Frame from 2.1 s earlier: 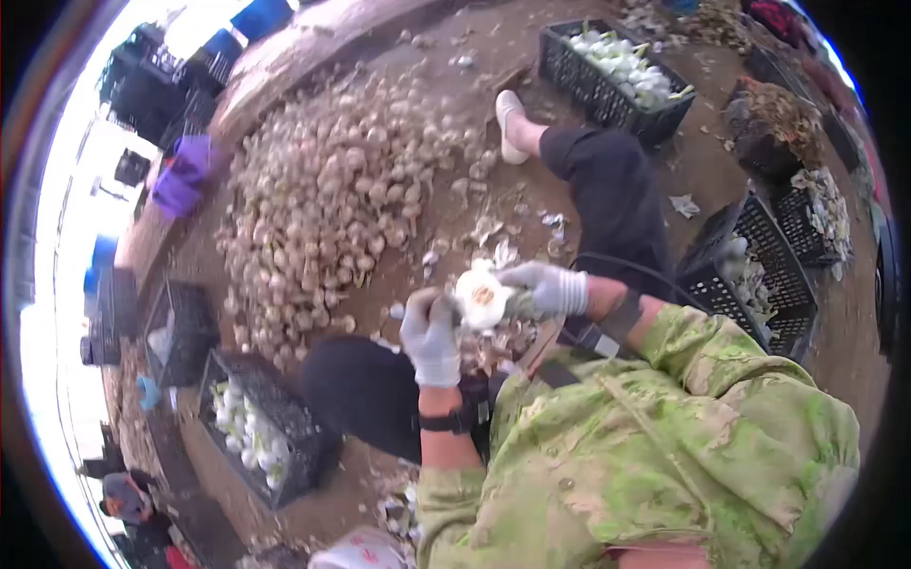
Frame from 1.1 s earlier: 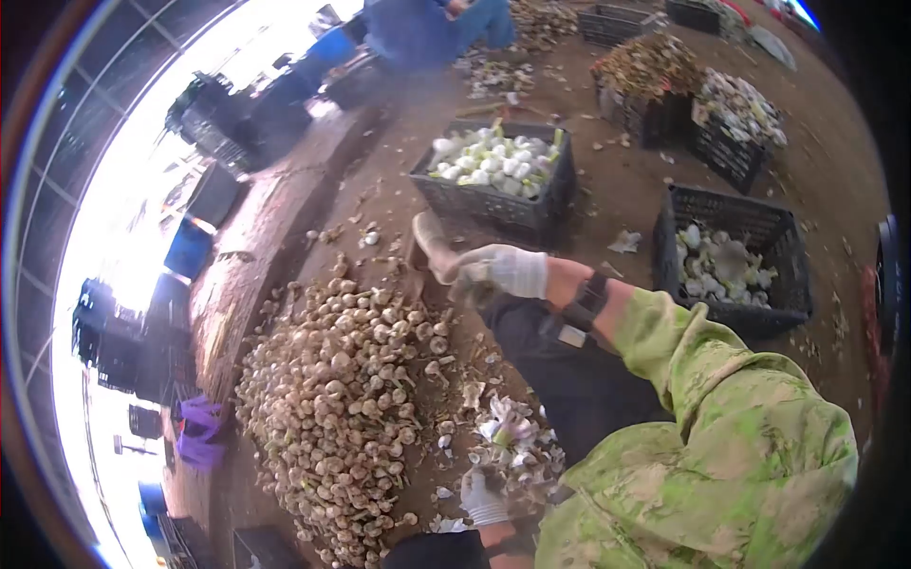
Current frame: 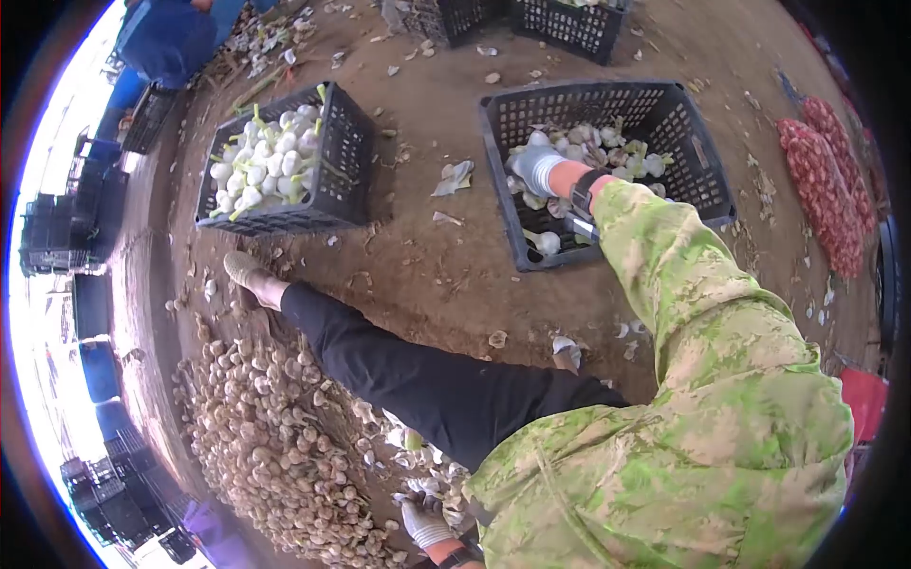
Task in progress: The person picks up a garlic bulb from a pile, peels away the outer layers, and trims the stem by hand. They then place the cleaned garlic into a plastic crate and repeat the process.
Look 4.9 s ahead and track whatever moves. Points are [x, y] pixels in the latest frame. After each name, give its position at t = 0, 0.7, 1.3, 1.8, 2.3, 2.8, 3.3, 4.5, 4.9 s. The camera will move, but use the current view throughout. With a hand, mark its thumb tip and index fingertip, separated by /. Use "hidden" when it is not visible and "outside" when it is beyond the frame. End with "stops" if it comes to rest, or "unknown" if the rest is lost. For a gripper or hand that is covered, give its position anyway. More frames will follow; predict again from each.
white garlic bulb with green stem: hidden [427, 411] [384, 551] [374, 563] outside outside outside [374, 527] [501, 199]
left hand: [399, 499]/[414, 494] [436, 464]/[362, 443] [401, 546]/[368, 547] [387, 562]/[368, 547] outside outside outside [392, 524]/[357, 530] [412, 474]/[397, 467]
right hand: [535, 179]/[528, 173] [427, 404]/[423, 383] [396, 556]/[369, 537] [384, 568]/[363, 554] [389, 520]/[390, 525] [376, 444]/[377, 444] [379, 432]/[379, 433] [381, 520]/[364, 524] [516, 193]/[509, 165]

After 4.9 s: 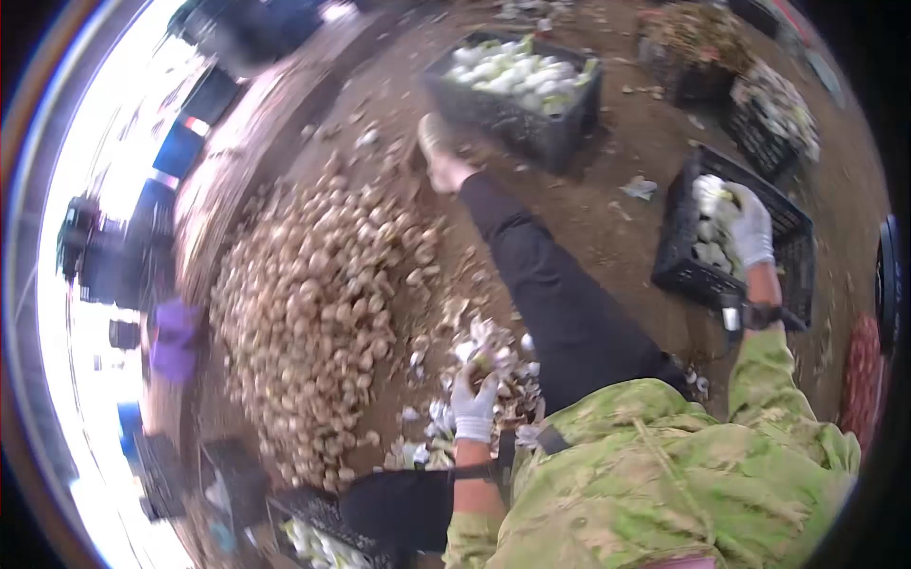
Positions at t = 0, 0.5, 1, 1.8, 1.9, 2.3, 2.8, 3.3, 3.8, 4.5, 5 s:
garlic bulb with green stem: hidden hidden [316, 256] [402, 370] [407, 383] [409, 414] [410, 419] [419, 424] [418, 437] [447, 431] [437, 450]
left hand: [490, 376]/[477, 363] [393, 354]/[385, 352] [326, 254]/[304, 255] [424, 368]/[379, 364] [429, 376]/[380, 374] [426, 408]/[391, 406] [419, 423]/[395, 413] [432, 425]/[391, 424] [385, 445]/[409, 428] [438, 441]/[454, 416] [429, 462]/[436, 424]
right hand: [723, 197]/[725, 182] [386, 345]/[370, 346] [402, 317]/[400, 314] [402, 344]/[405, 351] [400, 352]/[402, 357] [415, 394]/[406, 388] [411, 397]/[413, 394] [424, 402]/[425, 397] [433, 412]/[420, 406] [452, 394]/[443, 388] [471, 367]/[473, 356]

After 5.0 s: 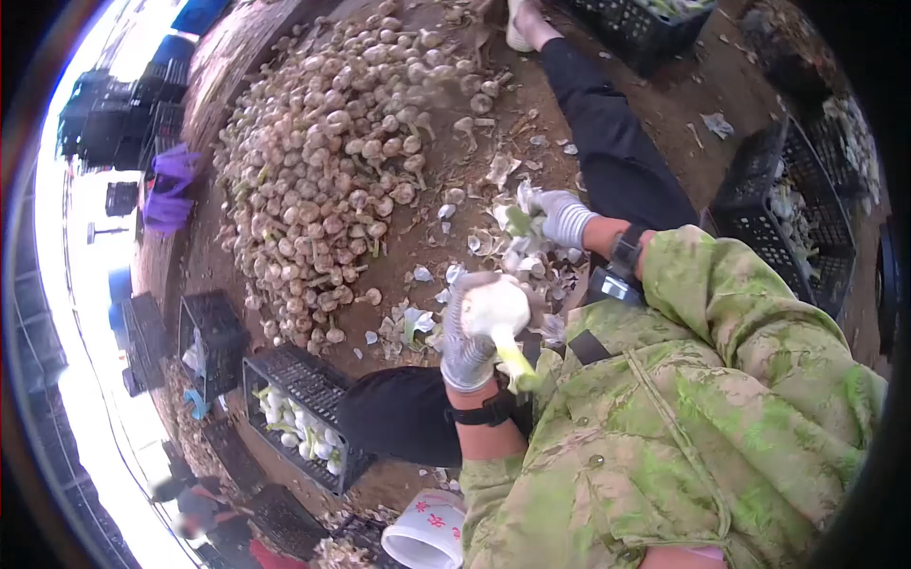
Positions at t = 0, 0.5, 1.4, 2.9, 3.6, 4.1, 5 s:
garlic bulb with green stem: [497, 310] [517, 243] [536, 247] [532, 221] [530, 240] [290, 400] hidden
left hand: [491, 323]/[497, 275] [504, 265]/[484, 253] [494, 246]/[492, 244] [443, 269]/[444, 264] [457, 249]/[440, 240] [288, 417]/[295, 388] [328, 127]/[319, 117]
right hand: [525, 228]/[526, 218] [531, 271]/[505, 223] [558, 268]/[527, 227] [555, 244]/[521, 258] [566, 241]/[535, 259] [479, 268]/[465, 277] [480, 171]/[479, 169]

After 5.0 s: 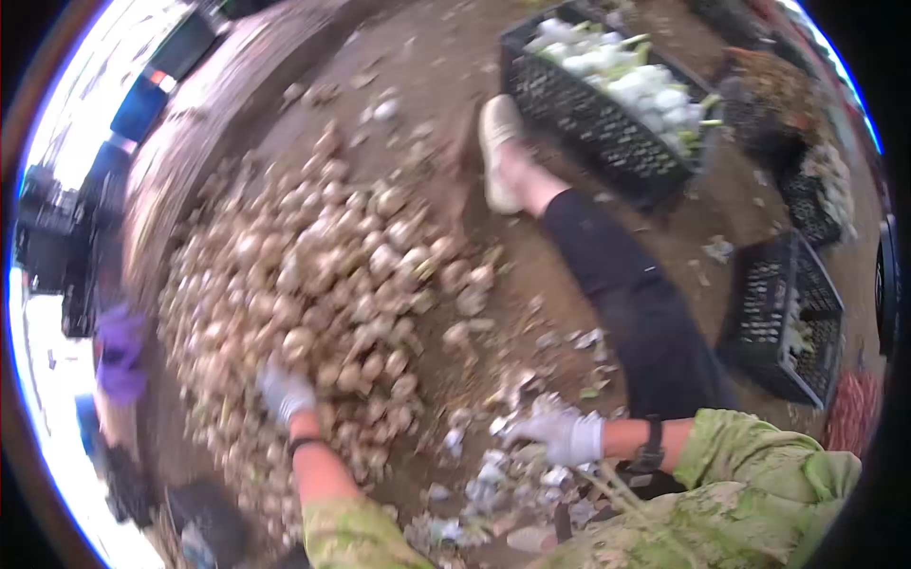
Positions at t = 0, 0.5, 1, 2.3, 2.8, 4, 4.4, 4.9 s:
garlic bulb with green stem: hidden [516, 487] [559, 539] outside outside [588, 544] [599, 557] [604, 549]
left hand: [291, 369]/[275, 353] [540, 492]/[490, 478] [575, 538]/[539, 552] outside outside [542, 559]/[539, 554] outside [591, 564]/[565, 567]
right hand: [519, 457]/[512, 443] [527, 472]/[519, 466] [558, 521]/[551, 515] [571, 566]/[555, 564] [571, 510]/[560, 487] [624, 562]/[570, 536] [623, 566]/[574, 547] [630, 552]/[582, 544]

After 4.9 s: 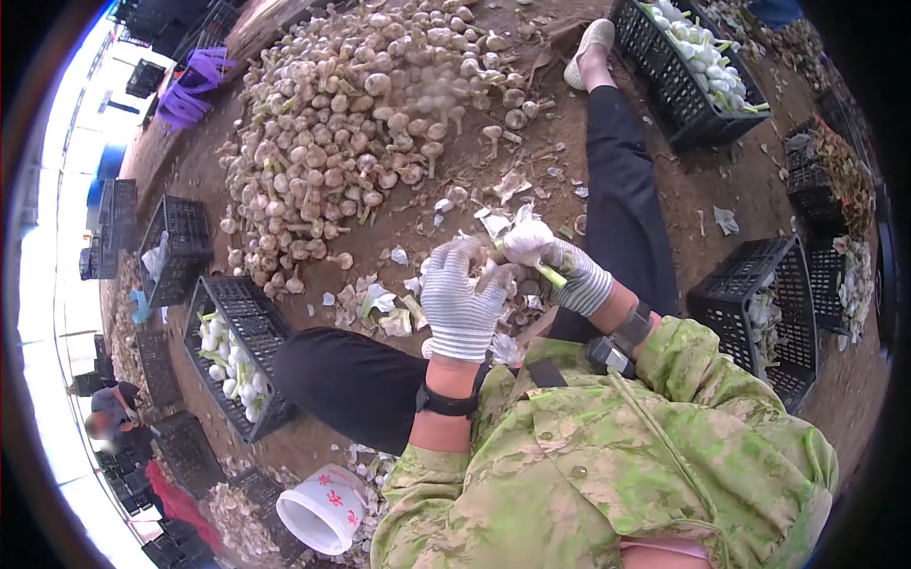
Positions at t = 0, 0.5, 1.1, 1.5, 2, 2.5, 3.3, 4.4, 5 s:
garlic bulb with green stem: [527, 243] [518, 257] [512, 253] [532, 254] [527, 246] [528, 246] [527, 242] [486, 265] [463, 287]
left hand: [506, 266]/[483, 242] [512, 274]/[498, 245] [498, 272]/[492, 257] [463, 234]/[463, 233] [514, 264]/[508, 241] [481, 236]/[483, 235] [473, 260]/[469, 253] [510, 282]/[467, 245] [428, 281]/[454, 256]
right hand: [551, 246]/[508, 241] [524, 289]/[501, 245] [507, 280]/[501, 240] [537, 272]/[515, 233] [520, 273]/[514, 233] [525, 269]/[516, 230] [537, 253]/[510, 244] [498, 254]/[496, 240] [493, 279]/[481, 261]

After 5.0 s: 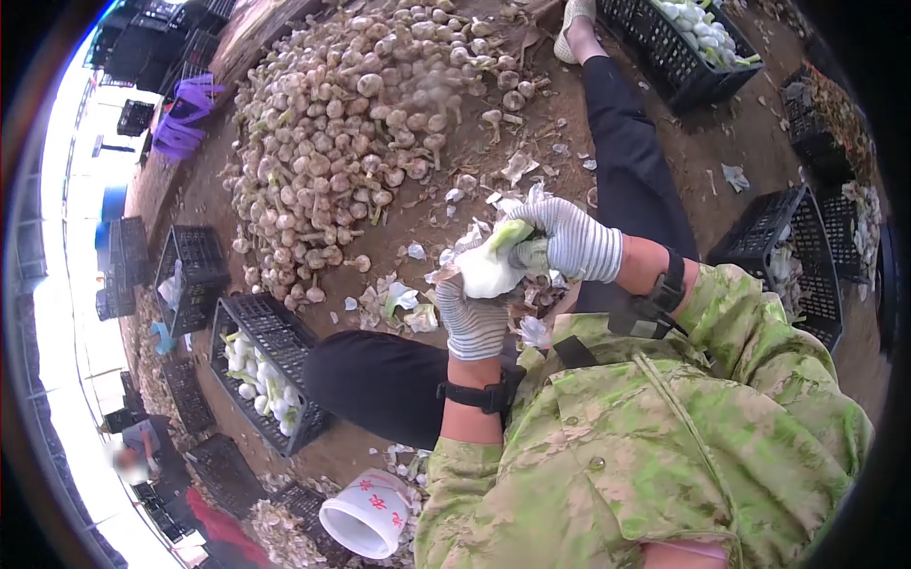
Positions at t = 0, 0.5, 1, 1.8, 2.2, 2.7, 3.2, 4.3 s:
garlic bulb with green stem: [485, 270] [485, 235] [472, 223] [506, 233] [505, 239] [520, 235] [248, 361] hidden
left hand: [449, 268]/[472, 240] [514, 239]/[471, 217] [444, 214]/[448, 198] [481, 244]/[479, 237] [471, 243]/[471, 241] [492, 265]/[443, 230] [255, 351]/[271, 331] [389, 62]/[381, 59]
right hand: [514, 258]/[500, 241] [503, 256]/[494, 241] [524, 182]/[513, 178] [515, 247]/[507, 214] [545, 234]/[499, 217] [541, 232]/[513, 230] [486, 221]/[473, 225] [490, 199]/[487, 188]

